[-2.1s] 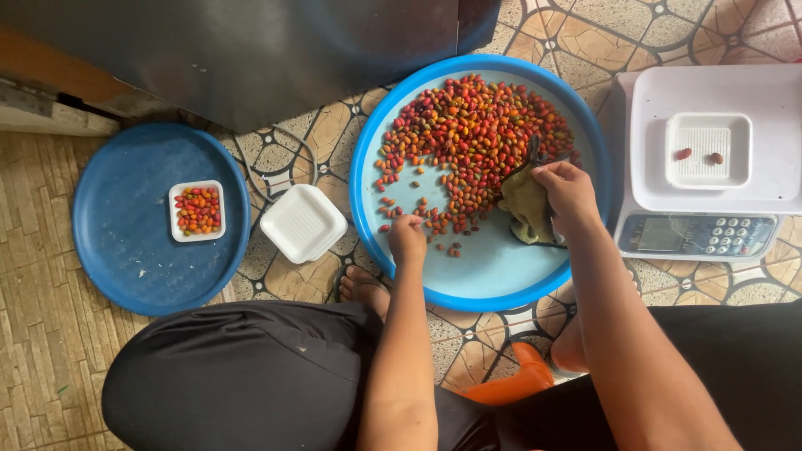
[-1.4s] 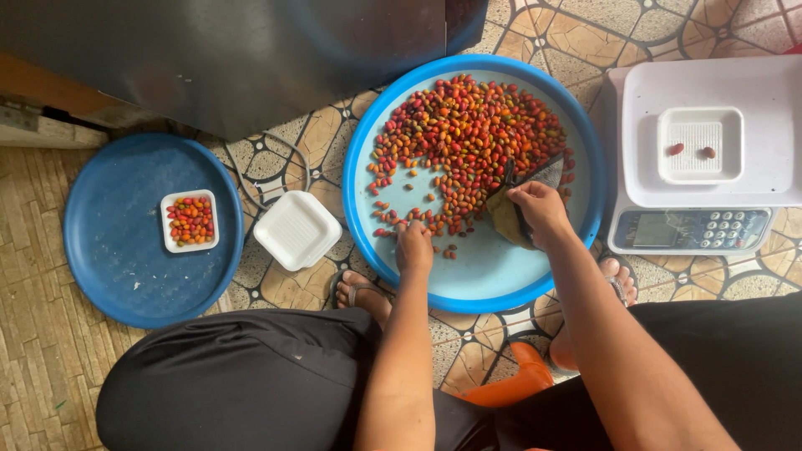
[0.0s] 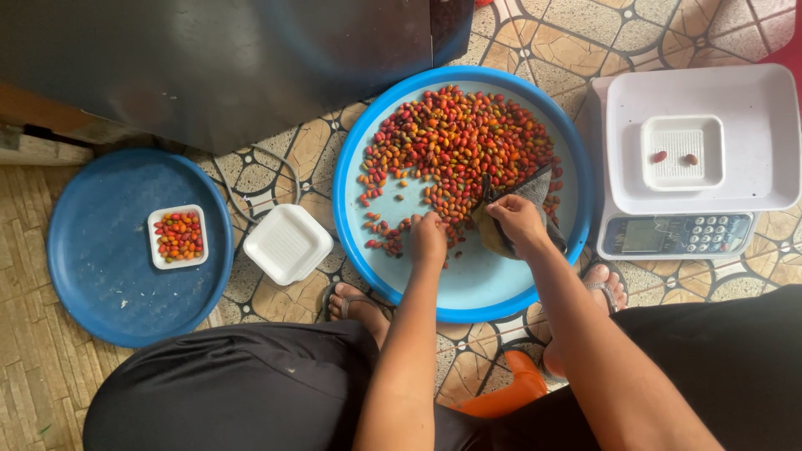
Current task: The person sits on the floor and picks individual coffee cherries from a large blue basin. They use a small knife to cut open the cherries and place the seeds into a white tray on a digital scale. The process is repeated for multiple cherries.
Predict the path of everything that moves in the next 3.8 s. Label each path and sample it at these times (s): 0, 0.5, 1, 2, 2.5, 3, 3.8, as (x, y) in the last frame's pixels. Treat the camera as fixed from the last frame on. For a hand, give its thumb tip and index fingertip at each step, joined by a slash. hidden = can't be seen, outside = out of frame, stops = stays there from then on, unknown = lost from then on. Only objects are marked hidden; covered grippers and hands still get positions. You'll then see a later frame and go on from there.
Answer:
green and gray cloth: (511, 215) (516, 212) (513, 210) (506, 221) (509, 226) (505, 232) (509, 234)
small dark knife: (487, 189) (472, 197) (455, 206) (461, 194) (474, 195) (457, 190) (463, 192)
left hand: (443, 228)/(437, 226) (470, 203)/(466, 203) (463, 212)/(465, 207) (461, 213)/(460, 208) (481, 212)/(478, 205) (468, 208)/(462, 207) (476, 209)/(472, 205)
right hand: (489, 207)/(490, 210) (459, 204)/(460, 206) (462, 209)/(457, 201) (468, 206)/(458, 211) (480, 200)/(473, 205) (470, 199)/(463, 206) (473, 202)/(469, 211)

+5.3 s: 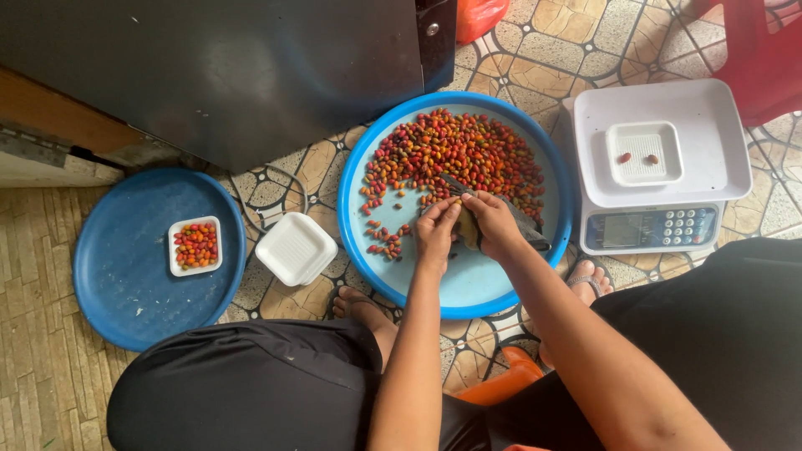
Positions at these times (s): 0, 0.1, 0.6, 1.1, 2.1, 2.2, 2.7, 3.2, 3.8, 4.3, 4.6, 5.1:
green and gray cloth: (491, 227) (492, 225) (491, 223) (490, 221) (484, 220) (483, 219) (482, 221) (483, 219) (482, 220) (476, 213) (480, 219) (481, 218)
small dark knife: (456, 185) (457, 184) (454, 175) (461, 174) (463, 172) (465, 170) (458, 173) (458, 177) (453, 182) (462, 166) (448, 182) (454, 176)
left hand: (460, 204)/(459, 197) (456, 203)/(455, 198) (458, 206)/(451, 197) (458, 200)/(455, 193) (460, 203)/(459, 195) (457, 202)/(457, 194) (457, 202)/(455, 193) (456, 199)/(454, 193) (457, 205)/(452, 196) (448, 200)/(445, 191) (453, 200)/(445, 189) (459, 198)/(453, 192)
right hand: (462, 196)/(462, 204) (462, 195)/(463, 201) (454, 195)/(457, 195) (461, 193)/(463, 190) (468, 192)/(468, 190) (467, 190)/(466, 188) (465, 192)/(465, 192) (461, 192)/(460, 189) (456, 195)/(458, 191) (465, 180)/(461, 179) (454, 189)/(450, 185) (463, 190)/(460, 185)

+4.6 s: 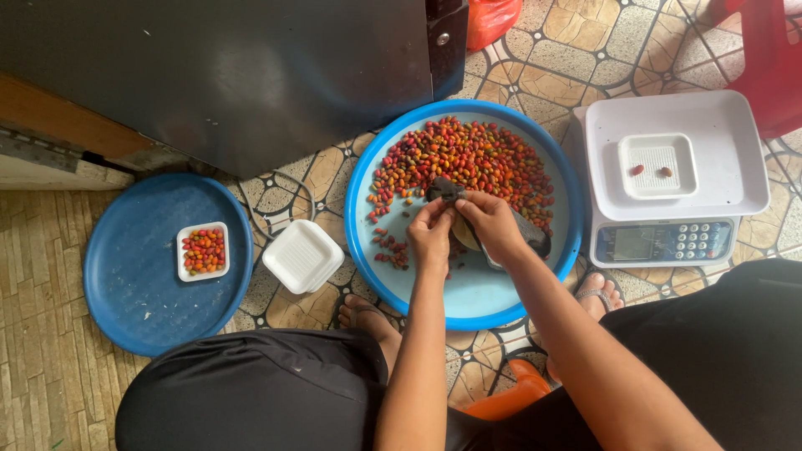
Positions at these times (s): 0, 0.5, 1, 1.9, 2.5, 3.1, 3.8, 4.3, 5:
green and gray cloth: (481, 228) (483, 227) (483, 232) (479, 228) (479, 224) (477, 235) (482, 237) (459, 235) (452, 234)
small dark knife: (450, 190) (456, 184) (453, 193) (457, 189) (463, 188) (459, 192) (468, 194) (463, 209) (455, 211)
greenish-yellow coffee cherry: hidden hidden (460, 208) hidden hidden (464, 209) (480, 212) (560, 201) (666, 186)
left hand: (455, 209)/(447, 198) (461, 207)/(455, 200) (470, 216)/(464, 206) (463, 209)/(459, 207) (468, 209)/(463, 204) (463, 214)/(459, 206) (476, 219)/(469, 212) (584, 203)/(577, 197) (597, 198)/(594, 199)
right hand: (455, 197)/(452, 193) (465, 198)/(461, 194) (466, 203)/(464, 199) (463, 198)/(463, 192) (468, 197)/(467, 192) (467, 205)/(464, 204) (471, 207)/(476, 210) (467, 220)/(466, 227) (455, 221)/(456, 228)

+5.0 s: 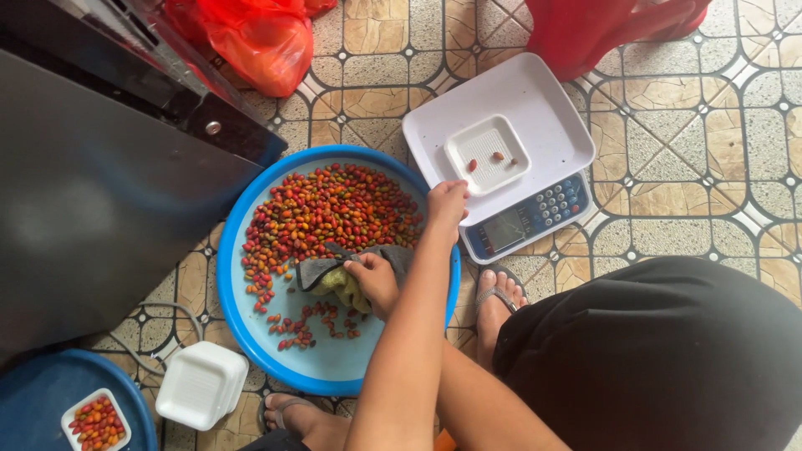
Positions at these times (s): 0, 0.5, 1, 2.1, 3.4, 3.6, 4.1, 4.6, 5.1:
green and gray cloth: (348, 277) (376, 276) (357, 289) (359, 290) (356, 290) (354, 292) (348, 293) (350, 291) (359, 287)
small dark knife: (342, 253) (365, 232) (331, 247) (334, 247) (331, 244) (333, 242) (320, 245) (316, 258) (330, 234)
orange coffee cherry: hidden (342, 251) (312, 270) (340, 278) (331, 277) (332, 276) hidden hidden hidden
left hand: (465, 185)/(466, 184) (336, 251)/(332, 240) (313, 276)/(305, 266) (347, 284)/(335, 270) (328, 284)/(326, 271) (330, 282)/(328, 269) (321, 279)/(317, 270) (324, 278)/(319, 275) (338, 282)/(329, 274)
right hand: (345, 264)/(350, 268) (350, 250)/(352, 257) (319, 267)/(326, 279) (341, 270)/(338, 271) (330, 267)/(336, 263) (329, 264)/(335, 265) (317, 267)/(324, 264) (318, 273)/(324, 266) (334, 257)/(341, 260)

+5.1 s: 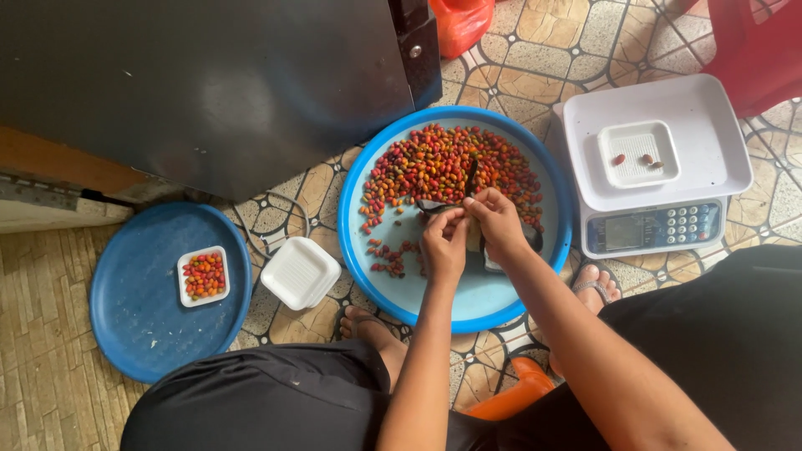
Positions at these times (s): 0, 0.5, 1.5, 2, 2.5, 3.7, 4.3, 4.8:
left hand: (467, 219)/(463, 210) (457, 213)/(455, 201) (475, 220)/(471, 217) (469, 213)/(464, 208) (450, 208)/(447, 202) (446, 211)/(441, 202) (468, 216)/(463, 204) (464, 220)/(456, 209)

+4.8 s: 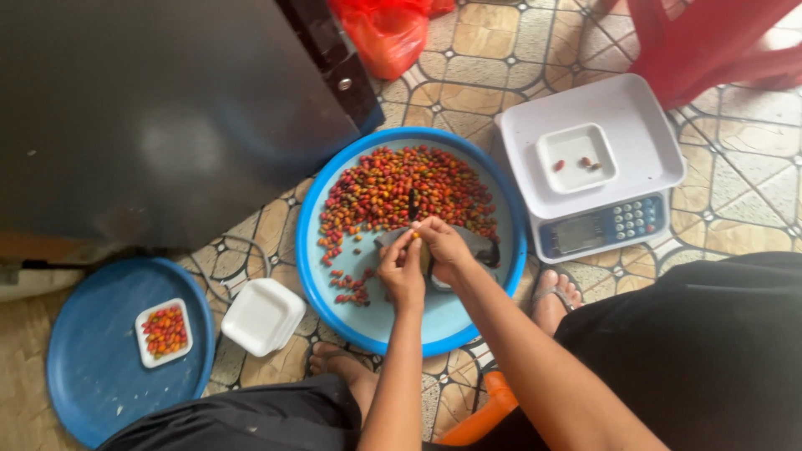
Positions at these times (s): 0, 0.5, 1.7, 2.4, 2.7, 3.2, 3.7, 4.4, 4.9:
small dark knife: (414, 205) hidden hidden (447, 205) (450, 200) (453, 197) stops
orange coffee cherry: (415, 233) (459, 187) (555, 179) stops
left hand: (420, 241)/(410, 231) (462, 188)/(453, 180) (445, 182)/(443, 173) (377, 286)/(376, 276) (389, 277)/(392, 264) (397, 260)/(404, 253) (396, 274)/(399, 265) (421, 289)/(415, 287) (377, 290)/(369, 273)
right hand: (411, 224)/(418, 229) (418, 235)/(419, 242) (413, 243)/(413, 250) (443, 219)/(445, 225) (446, 215)/(447, 223) stops

